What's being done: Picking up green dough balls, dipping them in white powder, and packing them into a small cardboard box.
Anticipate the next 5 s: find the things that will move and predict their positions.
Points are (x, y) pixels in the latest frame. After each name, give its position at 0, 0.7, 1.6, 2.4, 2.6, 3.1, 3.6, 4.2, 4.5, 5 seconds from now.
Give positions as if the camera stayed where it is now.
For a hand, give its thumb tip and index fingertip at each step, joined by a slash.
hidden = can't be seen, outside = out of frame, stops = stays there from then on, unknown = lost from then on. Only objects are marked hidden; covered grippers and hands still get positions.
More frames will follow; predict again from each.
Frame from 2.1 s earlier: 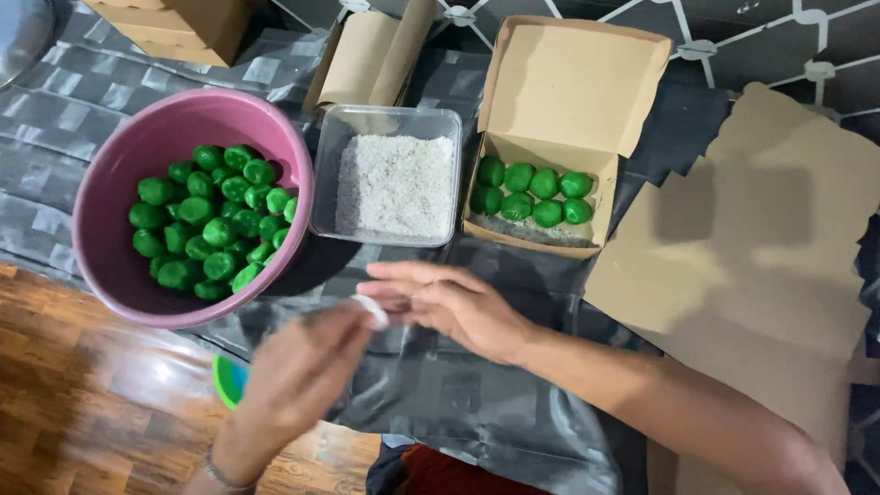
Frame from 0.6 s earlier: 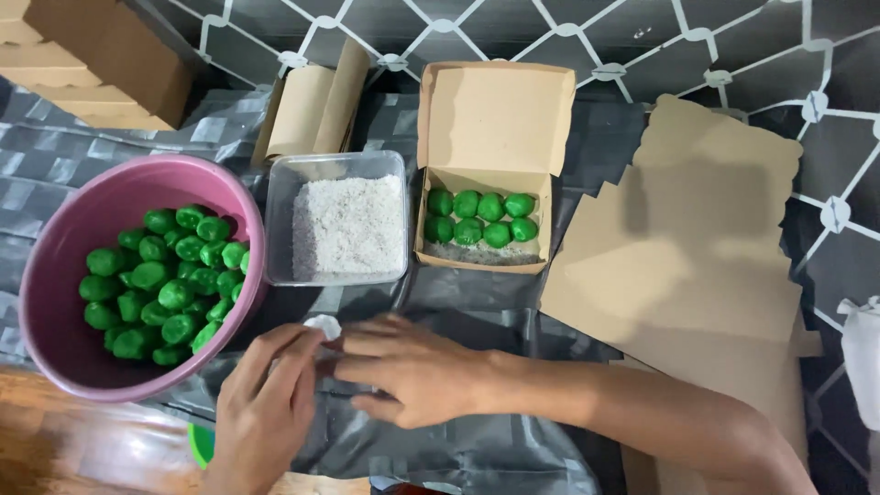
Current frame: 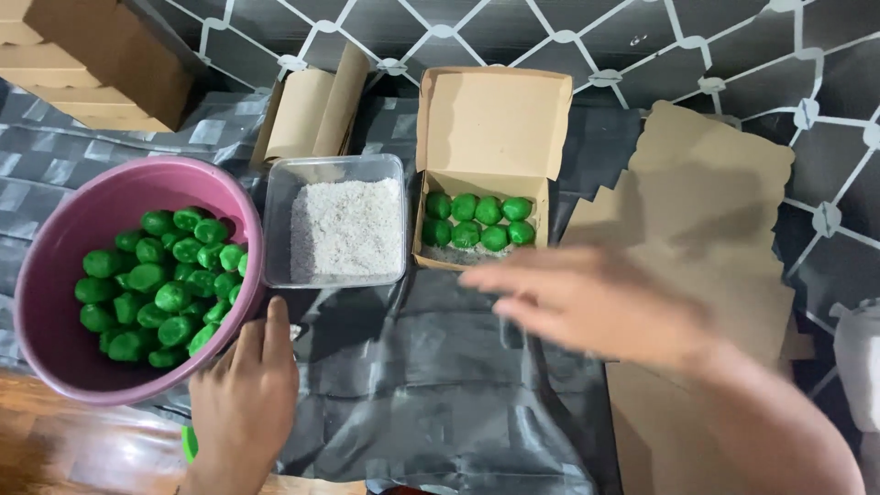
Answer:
small cardboard box of green dough balls: (483, 210) (485, 201) (510, 194) (503, 194) (505, 194) (506, 188) (514, 190) stops
left hand: (265, 333)/(275, 299) (432, 159)/(408, 140) (423, 168)/(453, 150) (433, 244)/(461, 202) (439, 226)/(461, 193) (445, 229)/(459, 197) (447, 220)/(464, 195) (450, 226)/(461, 198) (450, 221)/(461, 200) (457, 225)/(459, 215)
right hand: (504, 307)/(462, 282) (565, 164)/(556, 174) (586, 179)/(570, 151) (579, 232)/(557, 196) (571, 236)/(559, 200) (562, 223)/(568, 197) (566, 224)/(579, 196) (562, 228)/(571, 196) (562, 232)/(572, 200) (562, 232)/(572, 206)

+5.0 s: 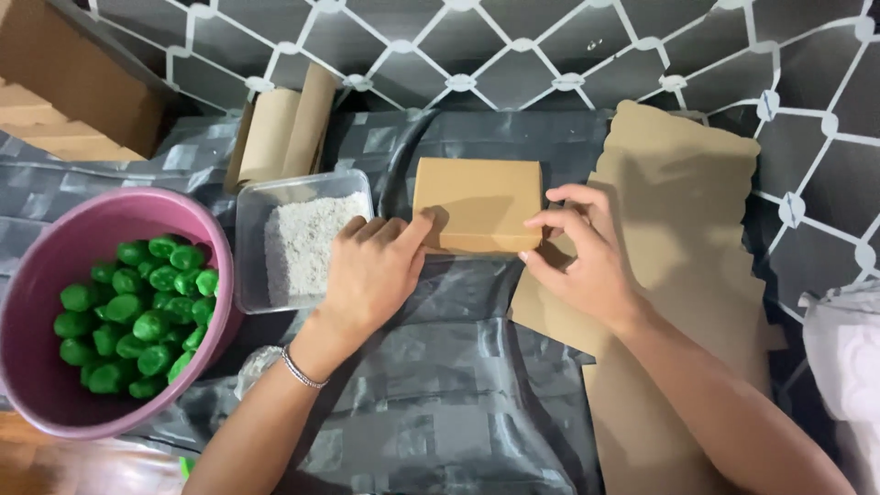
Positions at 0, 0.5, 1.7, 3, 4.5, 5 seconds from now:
small cardboard box of green dough balls: (477, 206) (476, 206) (473, 209) (477, 197) (520, 168) (479, 153)
left hand: (422, 245)/(423, 235) (429, 252)/(426, 222) (448, 296)/(444, 202) (465, 238)/(424, 147) (481, 197)/(450, 149) (425, 181)/(387, 126)
right hand: (525, 246)/(530, 221) (518, 254)/(527, 220) (545, 227)/(540, 186) (500, 259)/(535, 167) (598, 191)/(600, 149) (601, 203)/(586, 158)

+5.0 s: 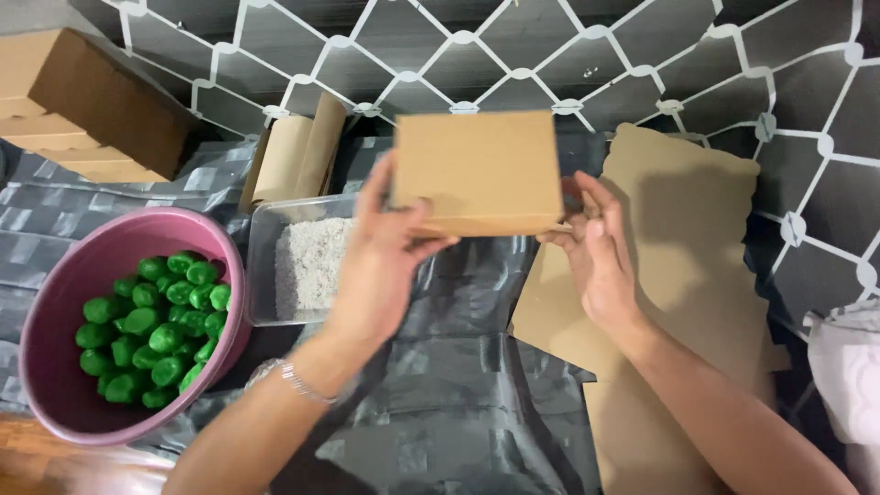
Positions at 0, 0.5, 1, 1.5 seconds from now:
small cardboard box of green dough balls: (477, 173) (29, 155) (67, 221) (87, 211)
left hand: (425, 200)/(392, 150) (46, 231)/(34, 232) (41, 231)/(32, 232) (74, 239)/(78, 244)
right hand: (597, 221)/(582, 178) (533, 244)/(525, 215) (529, 245)/(523, 217) (523, 249)/(516, 222)

